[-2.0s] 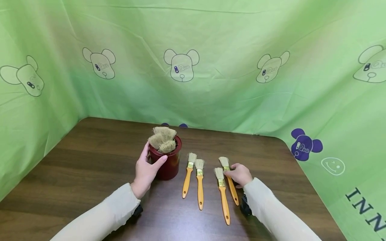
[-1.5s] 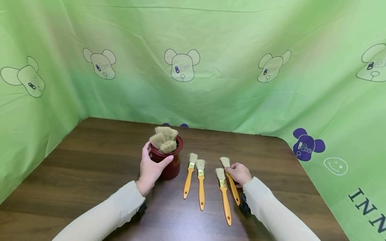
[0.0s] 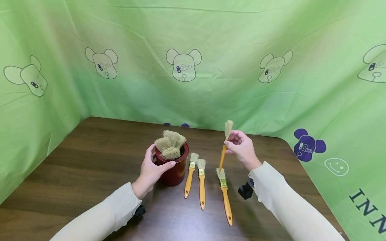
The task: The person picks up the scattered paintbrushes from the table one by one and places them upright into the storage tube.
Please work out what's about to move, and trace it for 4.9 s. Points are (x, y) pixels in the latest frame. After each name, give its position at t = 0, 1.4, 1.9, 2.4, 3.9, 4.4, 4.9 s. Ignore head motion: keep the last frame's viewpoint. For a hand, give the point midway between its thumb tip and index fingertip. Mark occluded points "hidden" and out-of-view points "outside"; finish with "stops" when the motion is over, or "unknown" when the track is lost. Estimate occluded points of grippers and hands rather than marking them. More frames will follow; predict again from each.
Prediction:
orange-handled paintbrush: (225, 146) (196, 121) (185, 120) (184, 131) hidden hidden hidden
right hand: (235, 140) (209, 112) (196, 112) (195, 122) (223, 145) (234, 170) (234, 183)

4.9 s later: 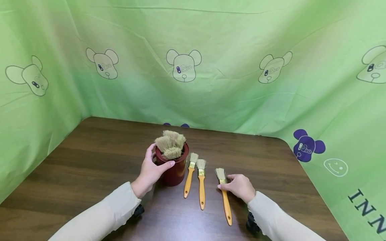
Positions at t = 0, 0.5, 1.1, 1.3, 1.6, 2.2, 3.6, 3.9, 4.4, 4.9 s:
orange-handled paintbrush: (225, 195) (233, 191) (234, 184) (234, 180) (235, 170) (219, 151) (204, 117) (202, 118) (191, 121) (187, 127)
right hand: (233, 183) (235, 186) (238, 179) (238, 175) (237, 164) (223, 141) (215, 110) (214, 111) (203, 114) (198, 121)

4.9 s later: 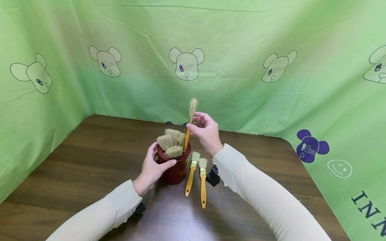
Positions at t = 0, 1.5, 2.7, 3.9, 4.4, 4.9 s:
orange-handled paintbrush: (203, 183) (203, 183) (214, 182) (218, 179) (218, 165) (216, 144)
right hand: (200, 120) (216, 156) (219, 179) (224, 178) (222, 160) (224, 137)

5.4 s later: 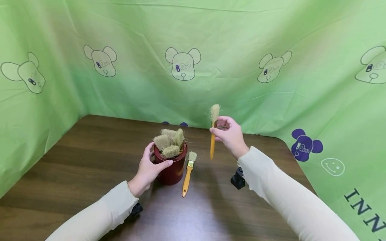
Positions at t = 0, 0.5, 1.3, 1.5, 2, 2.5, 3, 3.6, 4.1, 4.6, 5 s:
orange-handled paintbrush: (213, 132) (196, 126) (184, 134) (183, 138) (181, 145) hidden hidden hidden hidden hidden hidden
orange-handled paintbrush: (188, 174) (188, 174) (188, 174) (188, 174) (188, 174) (188, 174) (188, 174) (202, 177) (210, 178) (211, 176) (213, 160)
right hand: (223, 125) (208, 118) (196, 127) (195, 131) (192, 139) (209, 144) (205, 160) (210, 174) (216, 178) (216, 174) (223, 153)

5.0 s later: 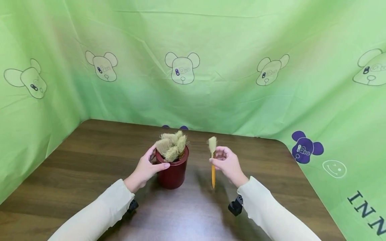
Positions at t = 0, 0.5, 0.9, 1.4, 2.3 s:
orange-handled paintbrush: (213, 163) (225, 141) (219, 134) (202, 133) (192, 143)
right hand: (223, 156) (239, 136) (234, 129) (217, 127) (205, 137)

